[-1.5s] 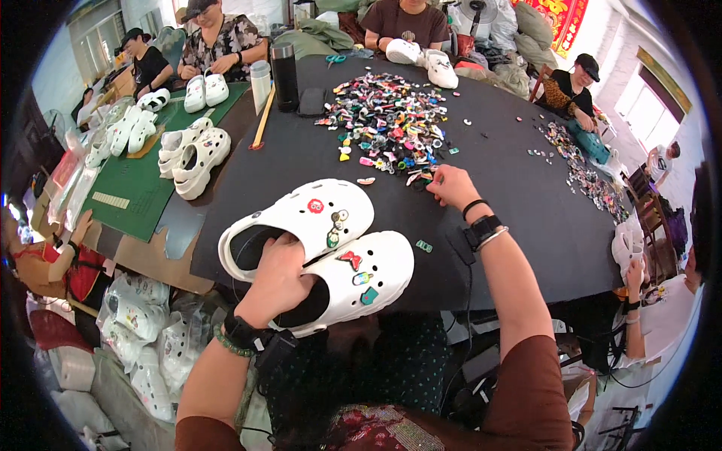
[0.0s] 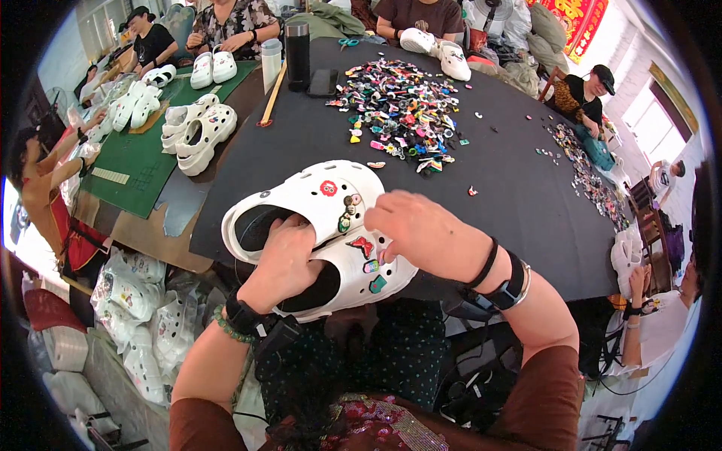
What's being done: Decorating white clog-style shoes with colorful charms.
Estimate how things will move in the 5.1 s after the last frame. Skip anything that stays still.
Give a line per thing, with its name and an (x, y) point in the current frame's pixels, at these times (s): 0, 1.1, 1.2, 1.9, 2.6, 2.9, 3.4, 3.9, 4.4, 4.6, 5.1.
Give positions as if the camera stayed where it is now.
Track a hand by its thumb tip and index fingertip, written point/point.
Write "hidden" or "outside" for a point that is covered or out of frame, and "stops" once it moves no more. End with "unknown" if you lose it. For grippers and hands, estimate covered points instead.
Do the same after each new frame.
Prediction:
white clog pair with red and teal charms: (322, 240) (320, 234) (320, 236) (305, 236) (466, 126) (477, 94) (474, 89) (464, 99) stops
left hand: (315, 259)/(331, 223) (318, 256)/(333, 219) (319, 256)/(333, 221) (185, 208)/(183, 186) (289, 224)/(282, 202) (299, 232)/(296, 210) (319, 227)/(310, 201) (269, 227)/(266, 209) (137, 295)/(115, 289) (130, 294)/(108, 283) (136, 303)/(125, 299)
right hand: (386, 251)/(372, 228) (368, 253)/(359, 214) (357, 261)/(344, 219) (338, 226)/(327, 219) (492, 121)/(488, 113) (502, 89)/(501, 89) (495, 87)/(497, 87) (417, 214)/(404, 194) (375, 263)/(375, 243) (378, 269)/(380, 248) (365, 271)/(366, 244)

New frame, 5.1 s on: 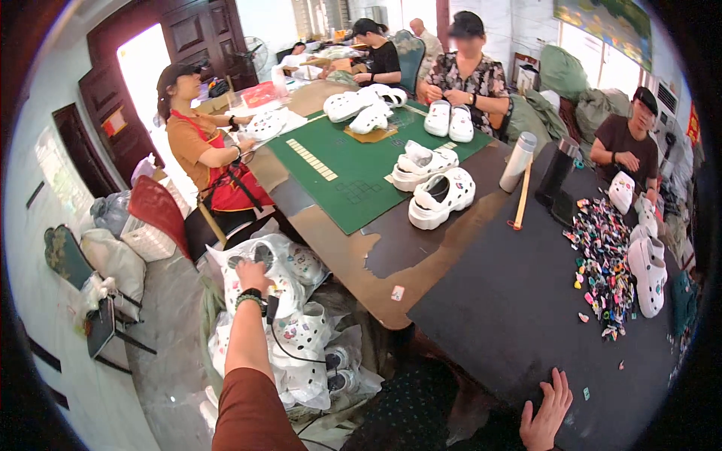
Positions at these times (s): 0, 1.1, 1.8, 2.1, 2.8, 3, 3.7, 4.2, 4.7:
white clog pair with pink, green and yellow charms: (262, 274) (547, 354) (545, 364) (538, 358) stops
clear plastic slipper bag: (259, 274) (561, 367) (554, 381) (537, 370) (534, 363) (530, 361) stops
small green rectangular charm: (587, 393) (587, 393) (587, 393) (587, 393) (587, 393) (587, 393) (587, 393) (590, 394) (612, 384)
left hand: (270, 285)/(261, 274) (521, 364)/(527, 364) (508, 368)/(537, 362) outside/(467, 450) outside outside outside outside outside
right hand: (530, 401)/(545, 380) (570, 407)/(578, 400) (529, 439)/(519, 445) (548, 423)/(538, 430) (560, 415)/(551, 423) (588, 382)/(579, 393) (579, 389)/(584, 387) (581, 392)/(587, 389) (602, 383)/(606, 380)

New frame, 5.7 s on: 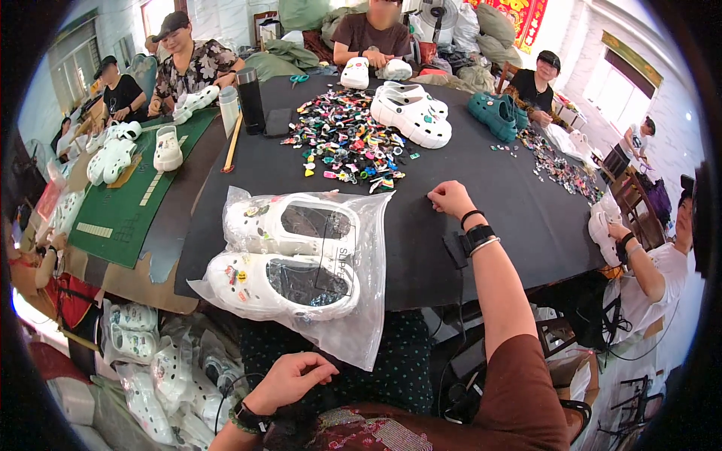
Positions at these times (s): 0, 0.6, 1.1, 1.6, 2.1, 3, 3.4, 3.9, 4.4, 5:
white clog pair with pink, green and yellow charms: (288, 255) (288, 255) (288, 255) (288, 255) (288, 255) (285, 257) (292, 247) (304, 296) (325, 320) (336, 316)
clear plastic slipper bag: (301, 266) (301, 266) (301, 266) (301, 266) (301, 266) (303, 261) (311, 250) (311, 283) (304, 304) (278, 312)
yellow moon cartoon charm: hidden hidden hidden hidden hidden hidden hidden (290, 259) (313, 280) (339, 275)
grey game controller charm: hidden hidden hidden hidden hidden hidden hidden (278, 243) (302, 265) (327, 258)
red and orange charm: (230, 273) (230, 273) (230, 273) (230, 273) (230, 273) (237, 273) (251, 265) (288, 329) (319, 358) (339, 349)
left hand: (330, 370)/(334, 373) (322, 370)/(325, 373) (333, 373)/(336, 377) (313, 372)/(315, 374) (266, 351)/(272, 352) (221, 316)/(222, 312) (217, 318)/(213, 310) (211, 305)/(210, 285) (203, 303)/(213, 291) (162, 299)/(167, 283)
right hand: (427, 196)/(432, 199) (471, 271)/(464, 267) (436, 337)/(434, 331) (432, 313)/(431, 306) (411, 292)/(409, 287) (340, 258)/(337, 221) (300, 252)/(309, 223) (331, 278)/(322, 263) (362, 290)/(349, 270) (385, 303)/(368, 280)

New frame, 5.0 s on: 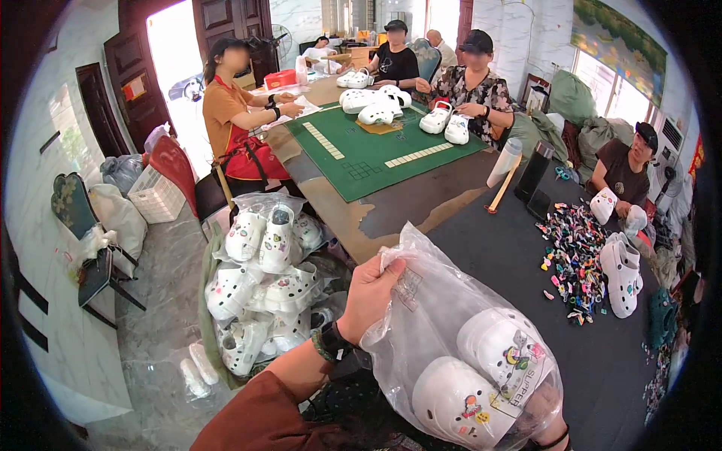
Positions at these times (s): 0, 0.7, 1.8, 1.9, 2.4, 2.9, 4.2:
white clog pair with pink, green and yellow charms: (485, 381) (496, 390) (551, 337) (544, 320) (526, 296) (523, 297) hidden
clear plastic slipper bag: (453, 344) (435, 328) (364, 297) (365, 297) (371, 300) (369, 306) (496, 316)
yellow moon cartoon charm: (516, 356) (528, 369) hidden hidden hidden hidden hidden
left hand: (402, 262)/(415, 256) (362, 235)/(376, 232) (280, 230)/(288, 221) (284, 237)/(293, 228) (300, 255)/(309, 243) (307, 280)/(315, 257) (430, 353)/(438, 337)
right hand: (522, 399)/(528, 376) (535, 426)/(538, 404) (573, 334)/(577, 332) (564, 315)/(570, 321) (543, 285)/(551, 294) (538, 312)/(556, 301) (514, 352)/(538, 338)

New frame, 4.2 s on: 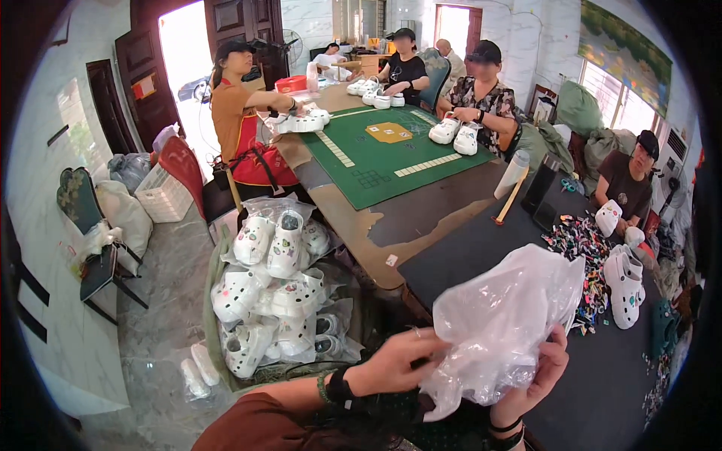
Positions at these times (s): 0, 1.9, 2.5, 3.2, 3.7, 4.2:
white clog pair with pink, green and yellow charms: hidden (522, 307) (523, 305) (505, 270) (481, 291) (487, 298)
clear plastic slipper bag: (502, 325) (443, 169) (447, 195) (447, 195) hidden hidden
yellow moon cartoon charm: hidden (565, 284) (565, 284) (540, 276) (499, 317) (506, 318)
grey game controller charm: hidden (569, 290) (569, 290) (544, 293) (495, 332) (503, 332)
red and orange charm: hidden (522, 257) (525, 256) (537, 223) (524, 274) (532, 278)
left hand: (436, 360)/(444, 345) (445, 147)/(439, 135) (533, 303)/(514, 292) (509, 257)/(507, 244) (479, 269)/(481, 265) (489, 277)/(506, 259)
right hand: (519, 360)/(542, 346) (516, 391)/(520, 384) (515, 389)/(520, 381) (516, 384)/(521, 376) (516, 385)/(521, 377) (526, 378)/(529, 371)

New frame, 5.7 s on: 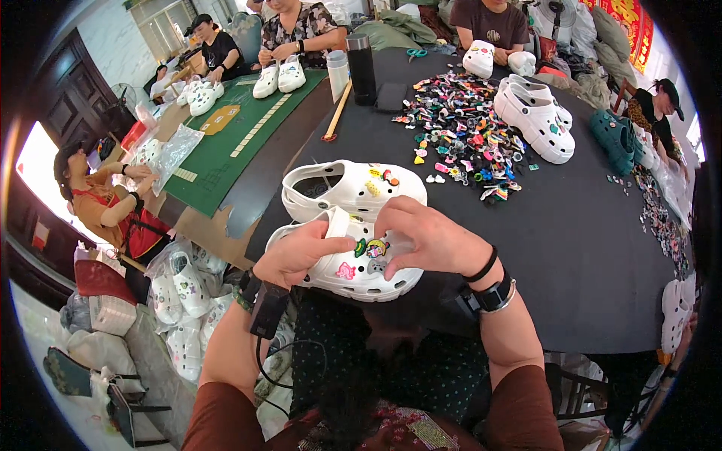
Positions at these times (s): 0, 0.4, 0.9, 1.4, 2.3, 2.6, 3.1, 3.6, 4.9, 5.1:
grey game controller charm: (377, 266) (374, 268) (377, 267) (377, 270) (377, 266) (372, 267) (442, 173) hidden hidden hidden
red and orange charm: (390, 178) (390, 178) (390, 178) (390, 178) (390, 178) (390, 178) (390, 178) (390, 178) (408, 173) (445, 153)
left hand: (355, 243)/(359, 229) (359, 258)/(363, 232) (360, 260)/(363, 226) (361, 262)/(365, 232) (368, 254)/(381, 232) (370, 252)/(382, 230) (367, 247)/(364, 230) (337, 176)/(325, 172) (376, 194)/(371, 198) (373, 198)/(372, 192)
right hand: (388, 271)/(383, 237) (382, 271)/(379, 236) (373, 257)/(373, 239) (436, 170)/(435, 168) (384, 286)/(378, 266) (378, 273)/(378, 265) (445, 171)/(448, 171) (445, 171)/(454, 156) (413, 172)/(411, 171) (444, 154)/(439, 155)

